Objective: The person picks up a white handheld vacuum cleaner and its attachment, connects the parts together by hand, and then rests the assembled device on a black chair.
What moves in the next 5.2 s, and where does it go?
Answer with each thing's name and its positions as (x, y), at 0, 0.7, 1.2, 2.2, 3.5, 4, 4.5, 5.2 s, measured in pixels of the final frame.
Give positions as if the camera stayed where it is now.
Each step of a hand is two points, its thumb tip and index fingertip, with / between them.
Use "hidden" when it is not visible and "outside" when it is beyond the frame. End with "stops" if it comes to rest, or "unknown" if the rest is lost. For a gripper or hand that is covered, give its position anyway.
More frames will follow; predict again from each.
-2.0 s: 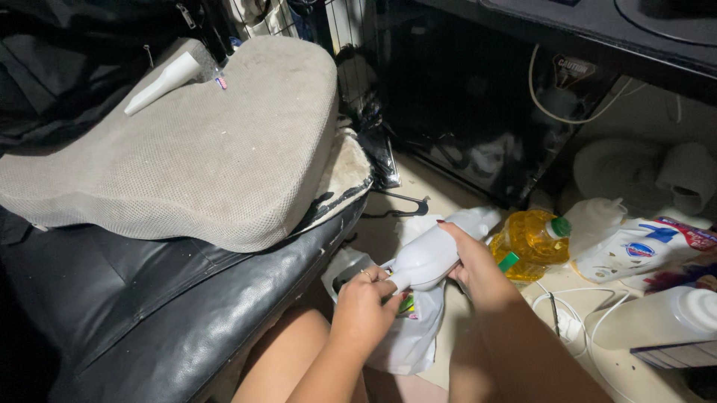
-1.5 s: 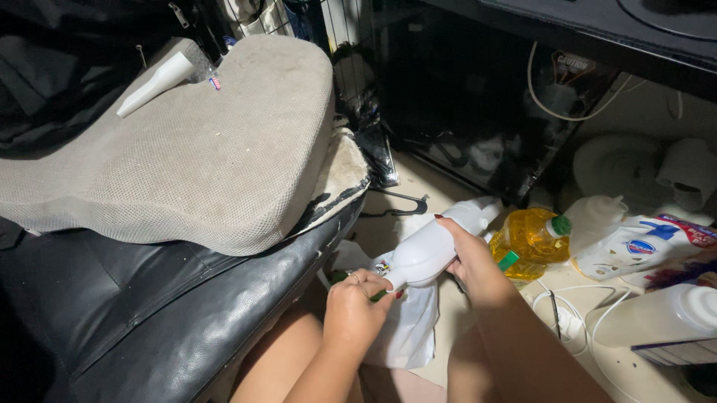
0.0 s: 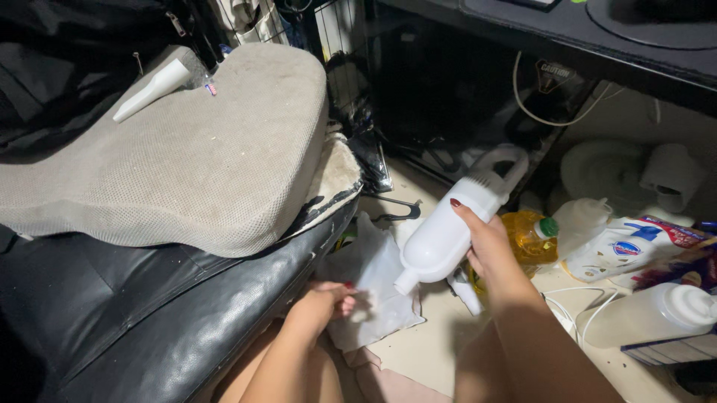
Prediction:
grey vacuum motor body with loop handle: (484, 188) (493, 174) (479, 183) (444, 192) (473, 185) (476, 190) (471, 198) (491, 180)
white vacuum dust cup with spout: (435, 246) (440, 246) (436, 262) (417, 264) (409, 288) (410, 288) (418, 288) (401, 269)
white plastic bag: (367, 285) (353, 260) stops
left hand: (350, 291)/(357, 293) (439, 257)/(411, 235) (450, 312)/(413, 253) (434, 289)/(408, 251) (429, 311)/(394, 251) (432, 307)/(392, 248) (441, 320)/(404, 246) (437, 292)/(388, 238)
right hand: (457, 205)/(459, 199) (456, 213)/(461, 198) (463, 202)/(454, 195) (423, 211)/(432, 187) (463, 189)/(458, 180) (488, 176)/(470, 172) (492, 175)/(466, 173) (511, 176)/(472, 165)

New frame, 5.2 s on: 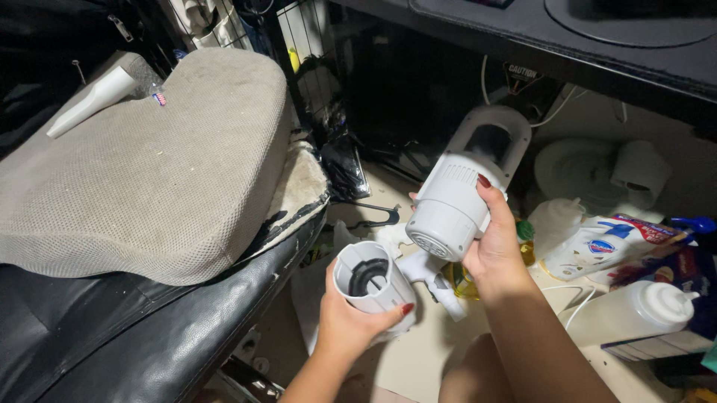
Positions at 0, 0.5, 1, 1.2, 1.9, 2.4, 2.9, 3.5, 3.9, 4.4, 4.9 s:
grey vacuum motor body with loop handle: (462, 186) (465, 188) (421, 203) (412, 211) (425, 226) (428, 237) (416, 235) (415, 230) (412, 231) (412, 226) (416, 231)
white vacuum dust cup with spout: (372, 284) (381, 283) (390, 298) (386, 295) (387, 299) (380, 324) (368, 323) (373, 305) (375, 303) (379, 298) (379, 317)
left hand: (410, 308)/(358, 252) (410, 313)/(363, 250) (412, 319)/(365, 253) (412, 310)/(369, 247) (408, 318)/(373, 245) (410, 346)/(399, 272) (394, 340)/(397, 270) (399, 320)/(382, 256) (404, 315)/(379, 255) (408, 308)/(374, 260) (410, 323)/(383, 266)
right hand: (481, 182)/(443, 171) (476, 186)/(454, 176) (410, 236)/(417, 183) (385, 245)/(403, 186) (431, 211)/(418, 175) (455, 226)/(421, 173) (438, 226)/(413, 173) (418, 224)/(413, 181) (419, 218)/(415, 181) (418, 213)/(405, 193) (428, 218)/(408, 181)

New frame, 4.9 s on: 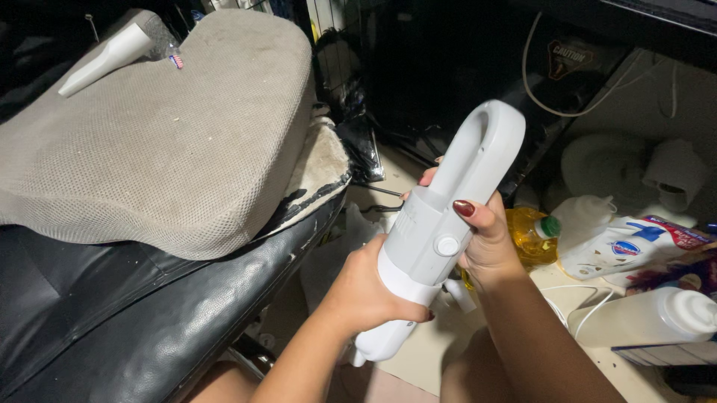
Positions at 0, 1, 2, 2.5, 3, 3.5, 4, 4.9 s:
grey vacuum motor body with loop handle: (441, 218) (419, 209) (431, 223) (430, 226) (422, 223) (425, 226) (434, 225) hidden
white vacuum dust cup with spout: (397, 305) (401, 286) (401, 294) (398, 296) (394, 294) (395, 290) (384, 283) hidden
left hand: (428, 313)/(401, 252) (430, 287)/(386, 244) (425, 305)/(383, 240) (417, 298)/(376, 240) (416, 300)/(368, 239) stops
right hand: (460, 206)/(437, 165) (401, 214)/(417, 166) (453, 195)/(436, 155) (454, 198)/(432, 154) (442, 194)/(438, 138) (453, 199)/(464, 141) (474, 201)/(481, 143) unknown

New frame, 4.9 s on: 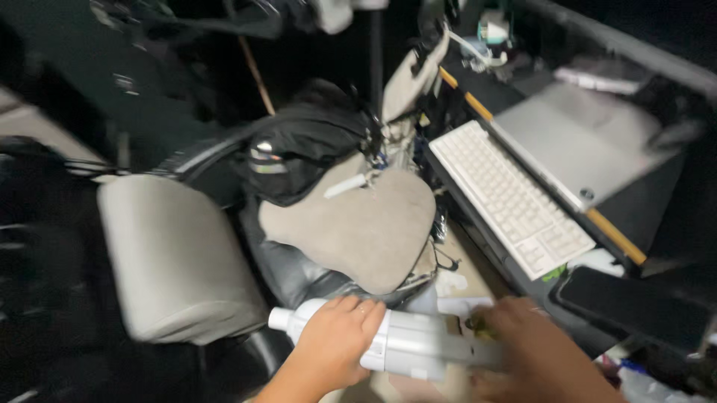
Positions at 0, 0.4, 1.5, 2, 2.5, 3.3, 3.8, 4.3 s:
grey vacuum motor body with loop handle: (429, 345) (438, 386) (533, 338) (518, 359) (527, 372) (523, 399) stops
white vacuum dust cup with spout: (327, 328) (304, 337) (240, 336) (321, 356) (314, 357) (299, 382) (300, 371) (301, 368)
left hand: (365, 364)/(381, 309) (345, 398)/(382, 317) (295, 381)/(303, 285) outside/(394, 324) outside/(412, 328) outside/(406, 347) outside/(408, 349) outside/(419, 332)
right hand: (484, 380)/(484, 321) outside outside/(585, 378) outside/(599, 375) outside/(593, 388) outside outside/(577, 399) outside

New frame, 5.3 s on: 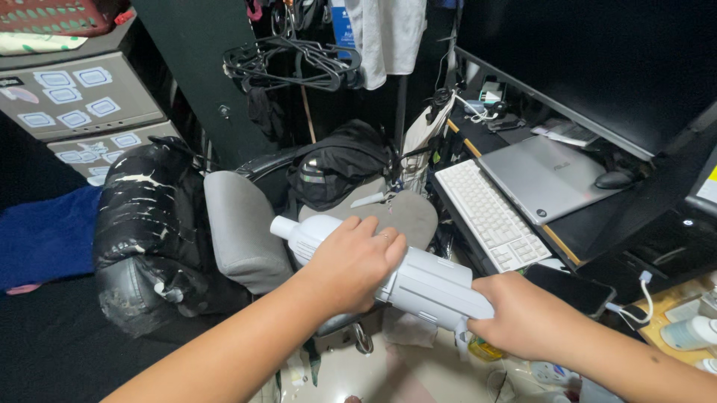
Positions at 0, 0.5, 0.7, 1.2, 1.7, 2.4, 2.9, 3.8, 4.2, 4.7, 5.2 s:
grey vacuum motor body with loop handle: (435, 290) (429, 289) (425, 294) (431, 296) (436, 296) (451, 254) (416, 269) (422, 294) (434, 317) (454, 360) outside
white vacuum dust cup with spout: (333, 247) (328, 224) (322, 224) (319, 234) (329, 239) (385, 173) (365, 184) (395, 221) (398, 234) (433, 287) (473, 386)
left hand: (366, 278)/(396, 241) (363, 278)/(394, 236) (355, 289)/(380, 251) (353, 314)/(380, 259) (369, 316)/(386, 267) (383, 181)/(335, 177) (379, 176)/(371, 164) (388, 226)/(405, 231) (416, 256)/(417, 251) (453, 304)/(449, 306) (419, 357)/(418, 374)
right hand: (467, 324)/(461, 305) (457, 327)/(459, 322) (458, 332)/(457, 329) (462, 346)/(462, 318) (470, 337)/(468, 307) (463, 293)/(478, 268) (428, 301)/(435, 296) (443, 301)/(438, 320) (476, 303)/(451, 327) (477, 356)/(476, 396) outside

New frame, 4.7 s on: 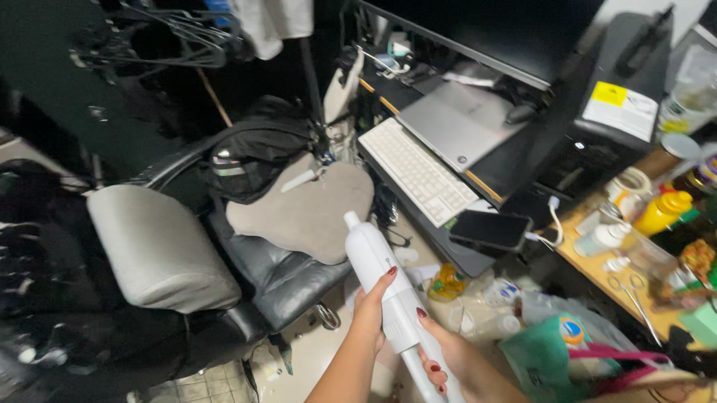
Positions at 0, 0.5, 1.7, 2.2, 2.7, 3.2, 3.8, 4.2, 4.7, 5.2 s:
grey vacuum motor body with loop handle: (404, 325) (453, 393) (373, 274) (302, 215) (295, 207) (290, 200) (290, 200) hidden hidden hidden
white vacuum dust cup with spout: (373, 259) (431, 338) (335, 256) (258, 217) (255, 214) (246, 209) (246, 209) hidden hidden hidden
left hand: (390, 274)/(391, 275) (374, 329)/(377, 344) (261, 288)/(284, 295) (242, 294)/(269, 295) (265, 311)/(280, 315) (328, 325)/(337, 331) (306, 357)/(311, 362) (260, 349)/(260, 355) (285, 348)/(279, 351) (409, 292)/(403, 290)
right hand: (422, 318)/(427, 356) (458, 373)/(457, 390) (371, 284)/(390, 291) (301, 226)/(305, 219) (308, 219)/(302, 197) (367, 250)/(375, 237) (345, 307)/(346, 299) (319, 319)/(316, 309) (320, 321)/(320, 316) (421, 314)/(425, 313)

